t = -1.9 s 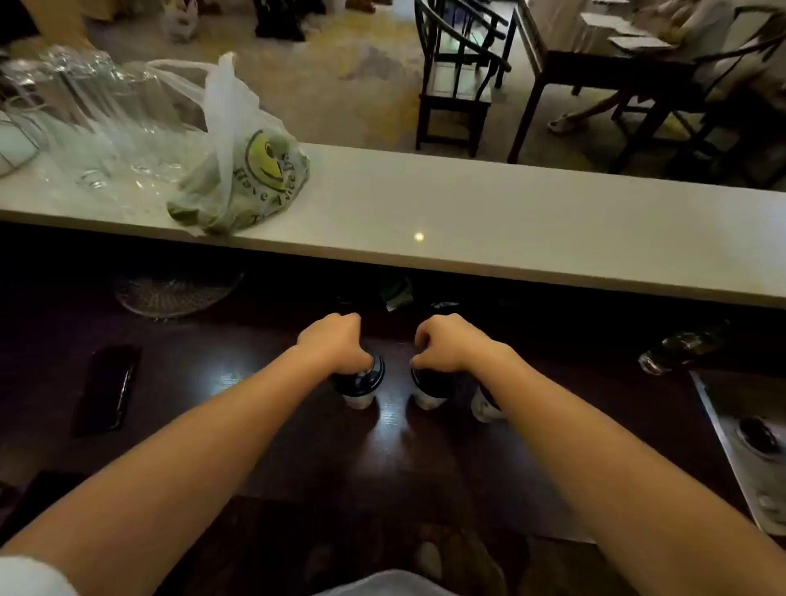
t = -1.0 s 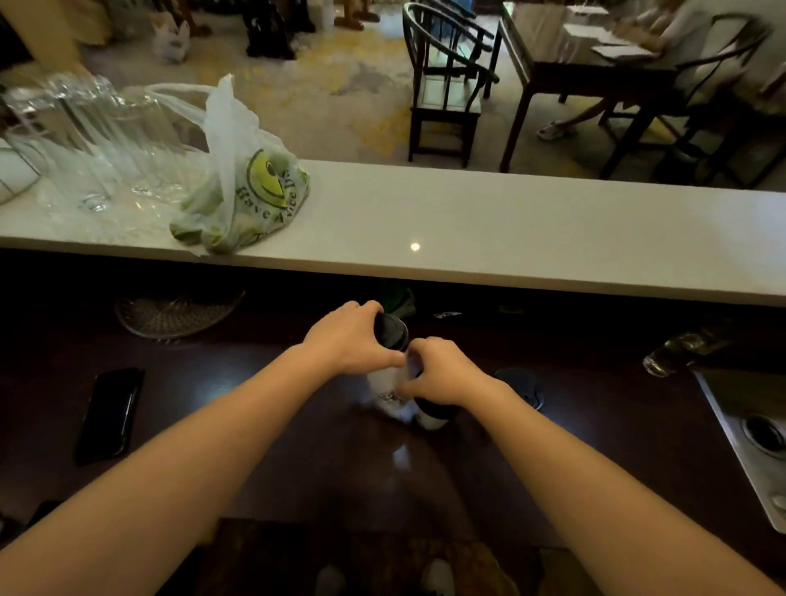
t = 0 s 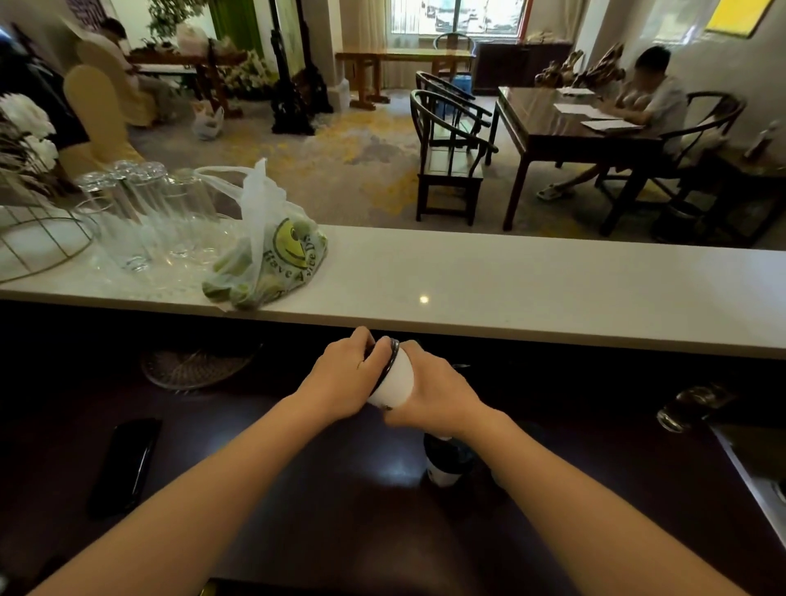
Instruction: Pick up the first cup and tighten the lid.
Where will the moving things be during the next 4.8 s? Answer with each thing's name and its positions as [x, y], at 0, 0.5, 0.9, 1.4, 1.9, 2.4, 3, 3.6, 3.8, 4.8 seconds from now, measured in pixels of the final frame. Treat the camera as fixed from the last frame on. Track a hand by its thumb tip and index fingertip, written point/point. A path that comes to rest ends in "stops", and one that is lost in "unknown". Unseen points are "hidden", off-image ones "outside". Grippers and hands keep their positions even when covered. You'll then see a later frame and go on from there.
white paper cup with black lid: [400, 386] [414, 420] [408, 424] [398, 386] [406, 391] [415, 383] [394, 403] [384, 357] [381, 350] [381, 376]
left hand: [387, 337]/[375, 360] [397, 370]/[394, 368] [385, 364]/[386, 363] [382, 347]/[377, 355] [384, 318]/[384, 351] [345, 369]/[352, 381] [356, 496]/[325, 478] [354, 490]/[322, 468] [353, 491]/[322, 467] [347, 490]/[321, 454]
right hand: [381, 417]/[389, 360] [390, 437]/[382, 396] [386, 436]/[373, 408] [388, 415]/[396, 354] [377, 402]/[394, 358] [384, 398]/[406, 336] [375, 419]/[399, 365] [405, 373]/[352, 334] [384, 366]/[339, 340] [357, 390]/[388, 342]

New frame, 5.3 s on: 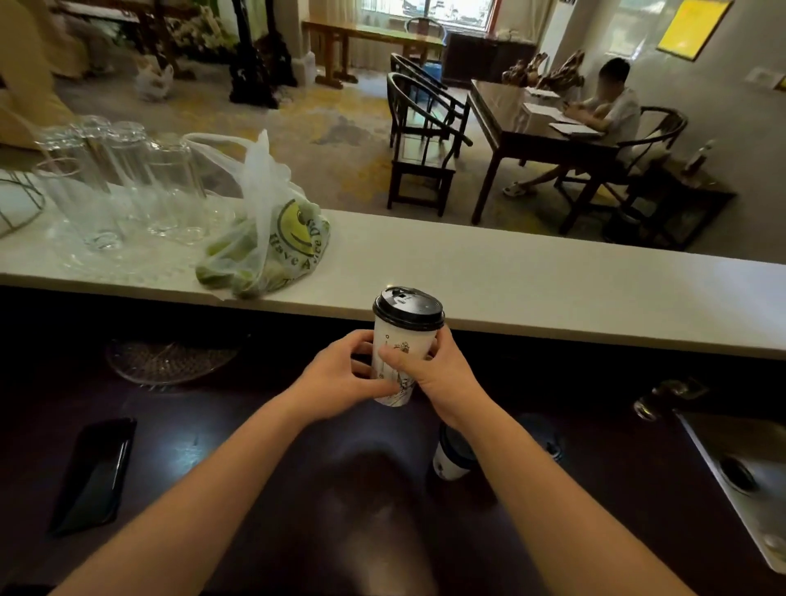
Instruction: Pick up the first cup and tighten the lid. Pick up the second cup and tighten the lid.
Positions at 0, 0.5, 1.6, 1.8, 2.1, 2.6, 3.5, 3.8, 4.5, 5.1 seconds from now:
white paper cup with black lid: [402, 347] [433, 260] [435, 247] stops
white paper cup with black lid: [456, 453] [456, 453] [456, 453] [456, 453] [456, 453] [456, 453] [455, 444] [441, 444] [431, 435] [433, 431]
left hand: [398, 391]/[392, 344] [439, 284]/[425, 252] [429, 275]/[421, 245] [406, 285]/[389, 245] [409, 296]/[410, 273] [423, 422]/[437, 407] [478, 470]/[456, 403] [452, 441]/[435, 403] [442, 410]/[416, 410] [441, 409]/[415, 398]
right hand: [379, 357]/[406, 319] [424, 289]/[440, 236] [430, 281]/[445, 244] [450, 290]/[462, 256] [469, 292]/[465, 281] [489, 421]/[485, 404] [438, 470]/[456, 436] [431, 475]/[442, 425] [428, 477]/[431, 428] [428, 469]/[431, 417]

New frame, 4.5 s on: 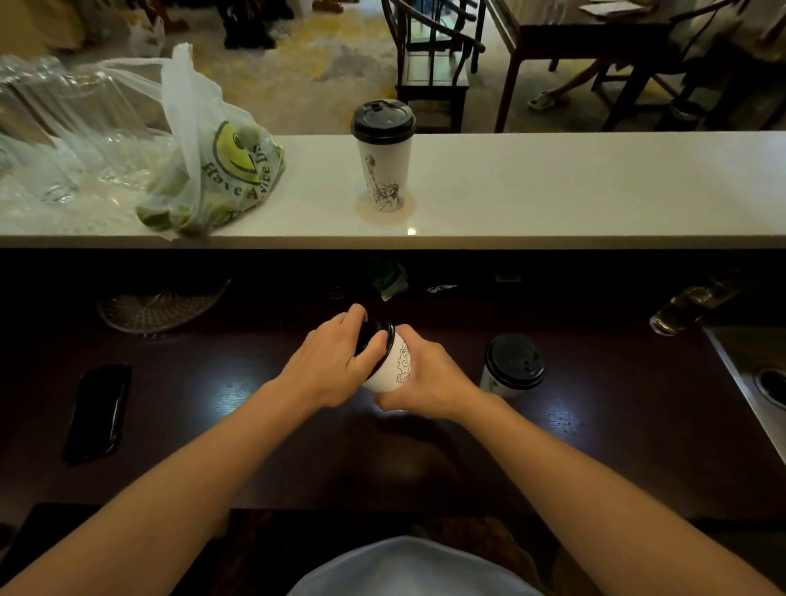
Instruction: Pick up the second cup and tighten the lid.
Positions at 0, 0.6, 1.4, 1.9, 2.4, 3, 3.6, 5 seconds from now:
white paper cup with black lid: [387, 360] [391, 357] [400, 359] [418, 362] [384, 353] [401, 316] [377, 297] [435, 234]
left hand: [384, 332]/[365, 335] [385, 331]/[367, 324] [396, 324]/[367, 347] [342, 404]/[308, 384] [347, 417]/[313, 392] [344, 414]/[313, 392] [346, 419]/[314, 394] [441, 277]/[422, 235]
right hand: [378, 401]/[384, 353] [379, 393]/[386, 342] [383, 391]/[397, 336] [387, 374]/[419, 335] [374, 389]/[385, 328] [399, 333]/[368, 305] [380, 336]/[373, 271] [427, 279]/[447, 203]

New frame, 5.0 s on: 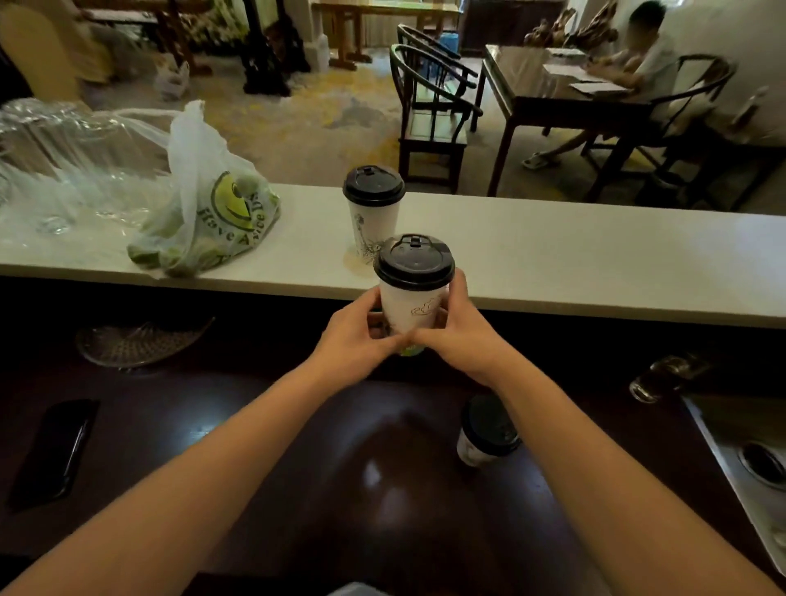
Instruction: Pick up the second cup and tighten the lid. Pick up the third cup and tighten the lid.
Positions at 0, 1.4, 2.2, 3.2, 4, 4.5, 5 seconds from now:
white paper cup with black lid: [414, 295] [451, 213] [451, 216] stops
white paper cup with black lid: [488, 431] [488, 431] [488, 431] [488, 431] [451, 426] [428, 453] [408, 446]
left hand: [418, 338]/[403, 294] [447, 260]/[429, 229] [445, 263]/[426, 239] [482, 414]/[481, 372] [451, 409]/[444, 370] [416, 390]/[401, 407] [397, 385]/[378, 408]
right hand: [405, 338]/[429, 265] [456, 244]/[462, 217] [453, 252]/[456, 233] [549, 449]/[546, 422] [436, 453]/[459, 403] [403, 459]/[409, 416] [379, 468]/[393, 412]

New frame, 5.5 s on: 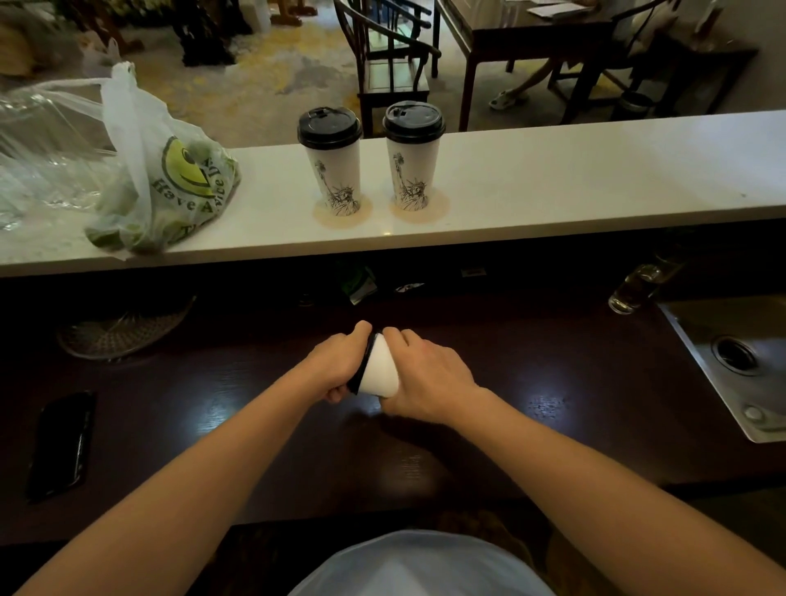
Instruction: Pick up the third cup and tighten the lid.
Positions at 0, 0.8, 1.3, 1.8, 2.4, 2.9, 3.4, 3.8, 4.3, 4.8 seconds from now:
white paper cup with black lid: [391, 370] [407, 400] [386, 372] [391, 379] [384, 348] [394, 360] [402, 365] [383, 351] [395, 303] [404, 316]
left hand: [368, 324]/[361, 364] [374, 341]/[378, 351] [357, 327]/[363, 340] [360, 306]/[359, 341] [383, 362]/[383, 330] [387, 378]/[389, 342] [356, 409]/[326, 385] [359, 415]/[330, 385] stops
right hand: [379, 405]/[383, 336] [382, 409]/[374, 390] [366, 403]/[375, 348] [355, 385]/[374, 346] [381, 325]/[384, 316] [383, 373]/[398, 334] [382, 386]/[410, 338] [383, 387]/[388, 328] [389, 329]/[355, 298] [395, 339]/[375, 316]

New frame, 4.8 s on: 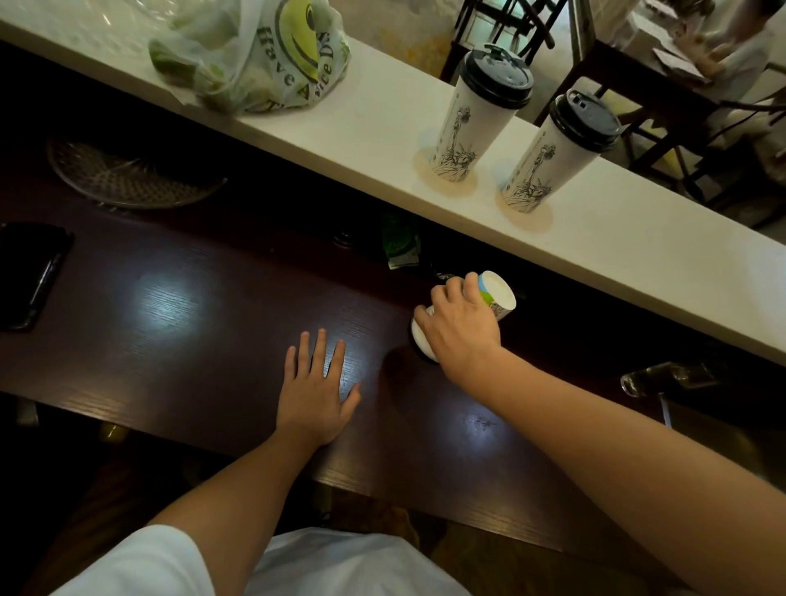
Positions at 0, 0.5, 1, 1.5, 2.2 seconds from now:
white paper cup with black lid: [462, 316] [482, 287] [463, 336] [510, 324] [648, 227]
left hand: [357, 386]/[337, 344] [357, 386]/[335, 346] [378, 385]/[355, 331] [483, 357]/[496, 313] [618, 260]/[643, 208]
right hand: [443, 335]/[429, 300] [471, 330]/[494, 259] [439, 357]/[484, 308] [486, 355]/[529, 304] [636, 253]/[673, 209]

